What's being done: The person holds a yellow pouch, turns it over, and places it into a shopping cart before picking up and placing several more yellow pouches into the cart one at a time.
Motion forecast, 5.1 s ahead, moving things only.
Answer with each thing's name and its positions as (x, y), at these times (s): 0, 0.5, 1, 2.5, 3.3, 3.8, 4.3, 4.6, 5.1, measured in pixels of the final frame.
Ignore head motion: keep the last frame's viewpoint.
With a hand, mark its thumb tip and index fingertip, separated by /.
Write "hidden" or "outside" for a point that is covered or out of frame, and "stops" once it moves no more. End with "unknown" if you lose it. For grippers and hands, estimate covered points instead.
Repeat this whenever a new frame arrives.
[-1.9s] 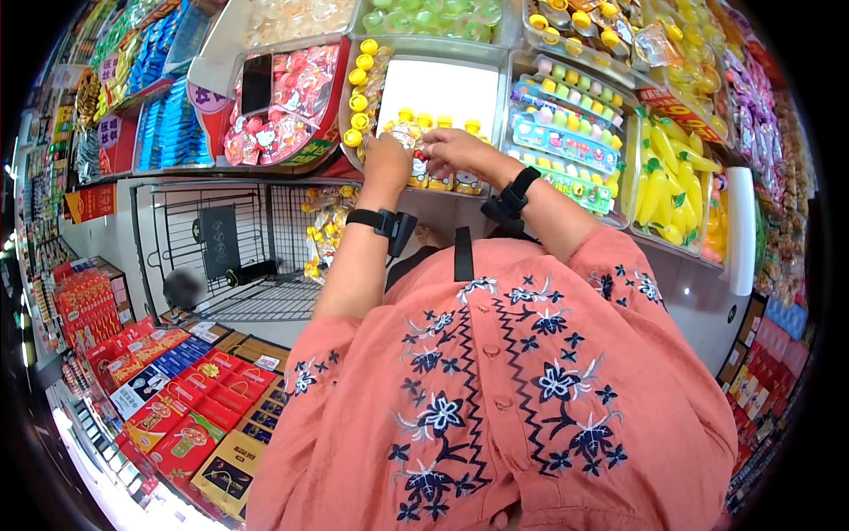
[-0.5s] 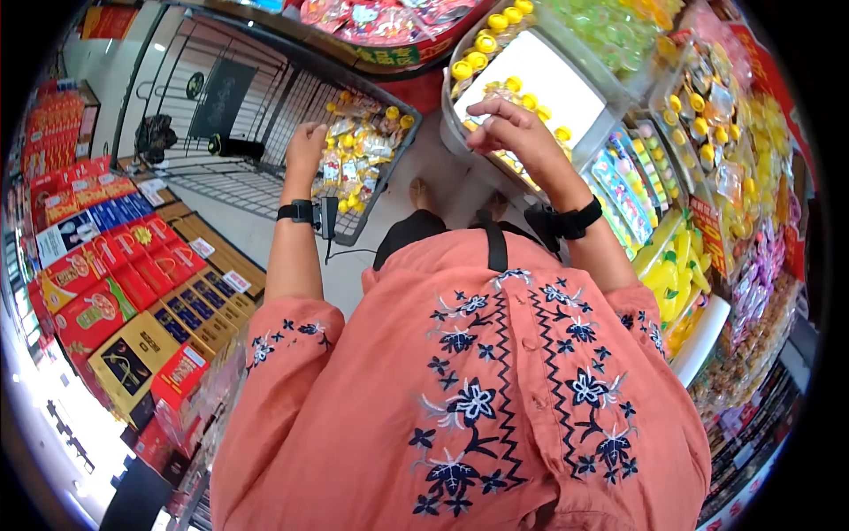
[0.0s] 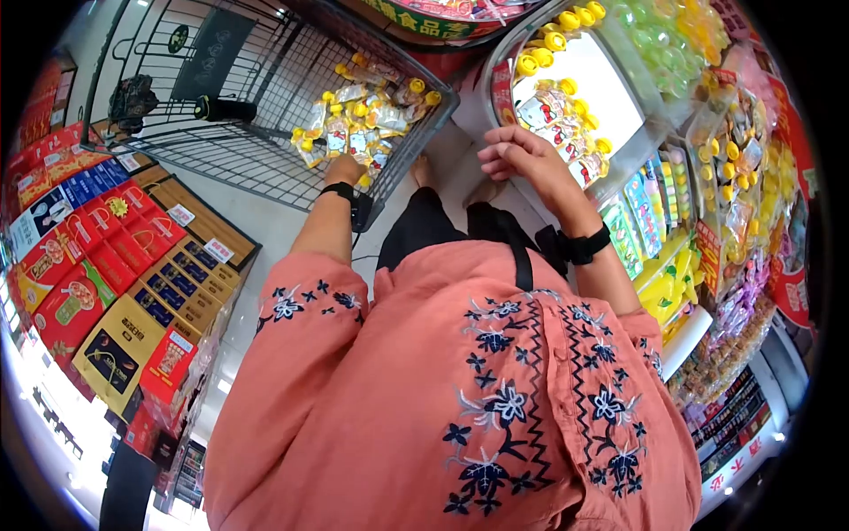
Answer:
yellow Hello Kitty pouch: (356, 141) (358, 144) (358, 133) (486, 129) (554, 98) (558, 90) stops
left hand: (365, 170)/(352, 166) (368, 169)/(356, 174) (337, 136)/(359, 153) (477, 100)/(477, 107) (543, 114)/(538, 99) (558, 125)/(570, 104) (552, 128)/(558, 108) (549, 120)/(553, 104) (544, 116)/(555, 100)
right hand: (504, 146)/(488, 139) (473, 149)/(461, 147) (391, 161)/(373, 105) (532, 122)/(503, 130) (573, 90)/(562, 102) (584, 102)/(578, 99) (589, 101)/(579, 90) (607, 103)/(599, 93) (598, 119)/(590, 115)

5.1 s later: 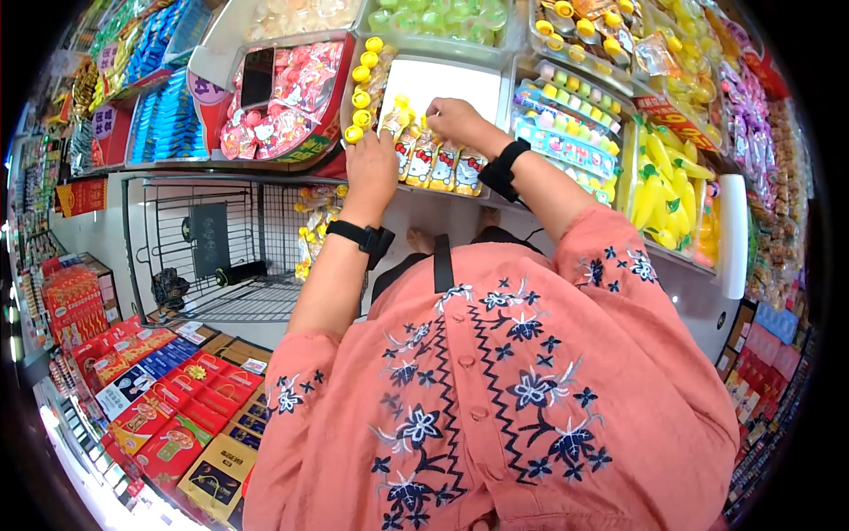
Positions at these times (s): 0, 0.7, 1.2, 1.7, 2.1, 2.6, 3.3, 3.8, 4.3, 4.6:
left hand: (391, 156)/(385, 140) (391, 145)/(388, 116) (393, 148)/(399, 122) (392, 143)/(393, 118) (394, 152)/(394, 131) (332, 206)/(320, 194) (347, 288)/(343, 290) (339, 299)/(336, 295) (377, 327)/(380, 332) (381, 327)/(381, 328)
right hand: (432, 120)/(430, 121) (420, 131)/(426, 131) (420, 117)/(423, 115) (402, 109)/(405, 100) (403, 123)/(405, 100) (383, 148)/(388, 146) (359, 185)/(368, 178) (363, 186)/(373, 180) (408, 197)/(416, 186) (438, 201)/(440, 193)

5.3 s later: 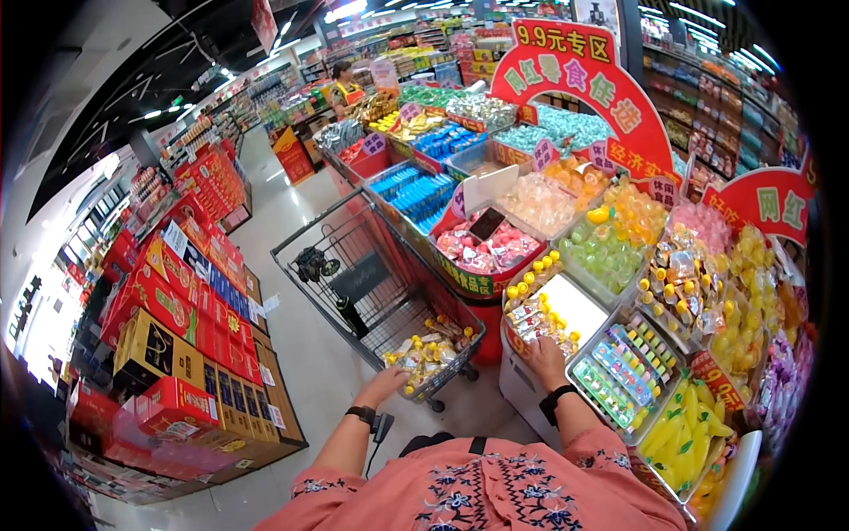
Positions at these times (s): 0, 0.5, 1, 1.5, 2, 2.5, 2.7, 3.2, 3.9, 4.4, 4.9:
left hand: (406, 379)/(406, 380) (386, 403)/(380, 409) (373, 398)/(368, 405) (354, 408)/(352, 411) (355, 403)/(353, 407) (366, 394)/(364, 400) (367, 392)/(366, 400) (382, 383)/(381, 391) (434, 369)/(433, 372) (474, 313)/(475, 313) (475, 229)/(574, 227)
right hand: (535, 341)/(538, 347) (536, 336)/(540, 347) (539, 333)/(543, 345) (539, 333)/(544, 345) (540, 333)/(543, 344) (539, 334)/(543, 344) (539, 333)/(543, 344) (539, 336)/(542, 346) (541, 336)/(542, 338) (544, 338)/(542, 340) (571, 317)/(563, 311)

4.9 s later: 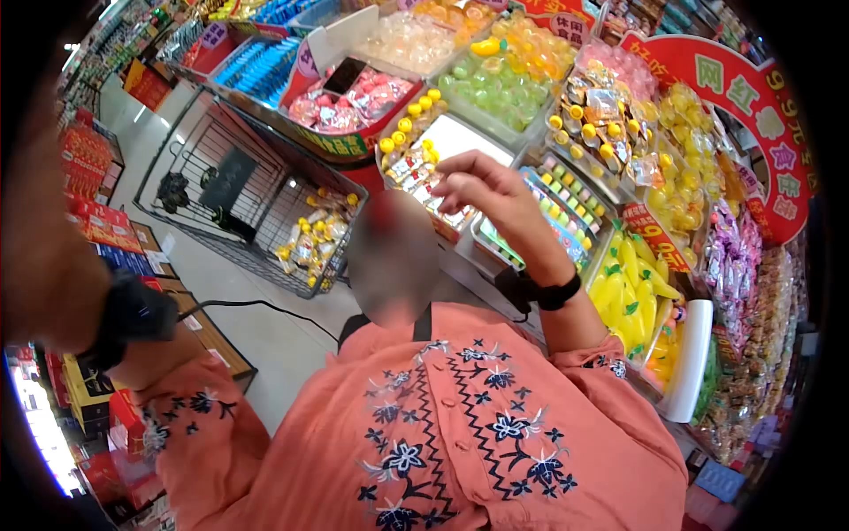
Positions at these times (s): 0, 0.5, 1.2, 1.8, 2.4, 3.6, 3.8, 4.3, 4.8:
yellow Hello Kitty pouch: hidden hidden hidden hidden hidden (343, 200) (343, 199) (294, 154) (368, 110)
right hand: (458, 180)/(445, 170) (733, 282)/(708, 133) (761, 307)/(762, 204) (765, 267)/(755, 220) (739, 147)/(713, 138) (399, 177)/(400, 177) (398, 177)/(400, 179) (371, 150)/(372, 142) (359, 124)/(359, 115)

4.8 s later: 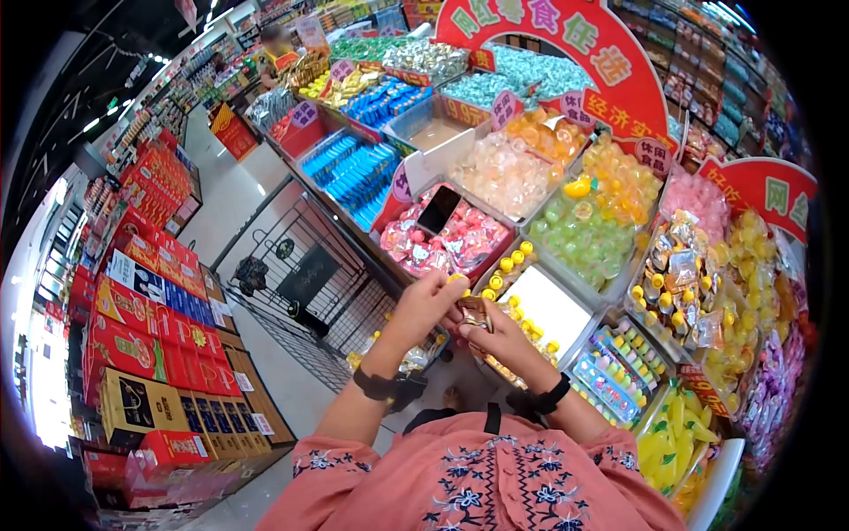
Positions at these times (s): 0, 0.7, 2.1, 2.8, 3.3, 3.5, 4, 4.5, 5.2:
yellow Hello Kitty pouch: (472, 309) (491, 309) (476, 310) (472, 310) (480, 310) (485, 309) (519, 304) (528, 310) (536, 300)
left hand: (459, 281)/(458, 290) (480, 280)/(483, 282) (469, 291)/(474, 283) (462, 289)/(469, 285) (465, 285)/(475, 285) (473, 283)/(481, 284) (502, 277)/(510, 282) (515, 283)/(518, 290) (529, 320)/(527, 304)
right hand: (463, 330)/(461, 307) (494, 315)/(479, 318) (485, 307)/(468, 310) (477, 314)/(465, 314) (492, 305)/(473, 313) (502, 304)/(485, 313) (537, 302)/(516, 305) (551, 294)/(541, 297) (562, 287)/(554, 295)

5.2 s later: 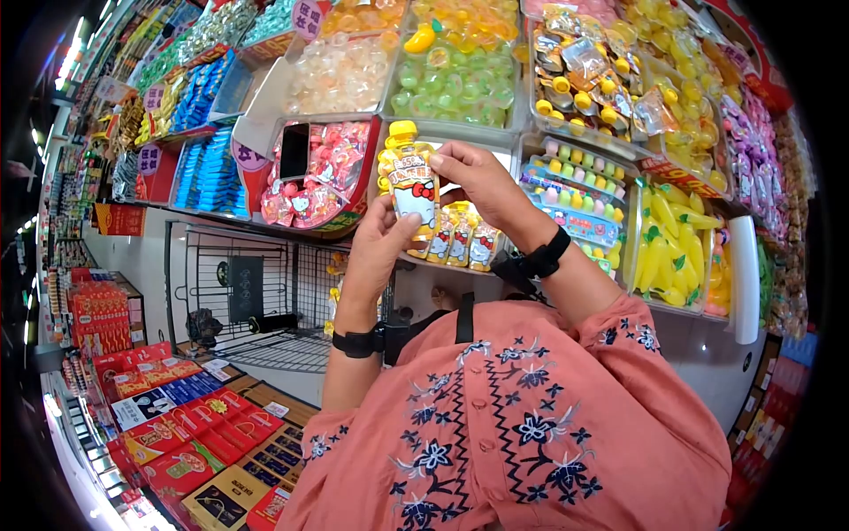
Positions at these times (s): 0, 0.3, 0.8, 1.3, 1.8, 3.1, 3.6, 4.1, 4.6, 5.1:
yellow Hello Kitty pouch: (413, 187) (413, 188) (421, 186) (423, 175) (422, 184) (483, 190) (489, 165) (494, 170) stops
left hand: (417, 215)/(411, 195) (417, 218)/(410, 195) (418, 213)/(416, 195) (414, 210)/(419, 197) (410, 220)/(413, 202) (481, 172)/(480, 167) (494, 154)/(490, 158) (498, 160)/(493, 163) (492, 161)/(480, 162) (500, 202)/(477, 172)
right hand: (432, 156)/(431, 170) (436, 156)/(434, 172) (444, 154)/(440, 169) (451, 148)/(447, 160) (449, 148)/(436, 143) (507, 203)/(504, 192) (538, 198)/(531, 191) (537, 203)/(528, 202) (536, 206)/(527, 204) (529, 202)/(521, 202)

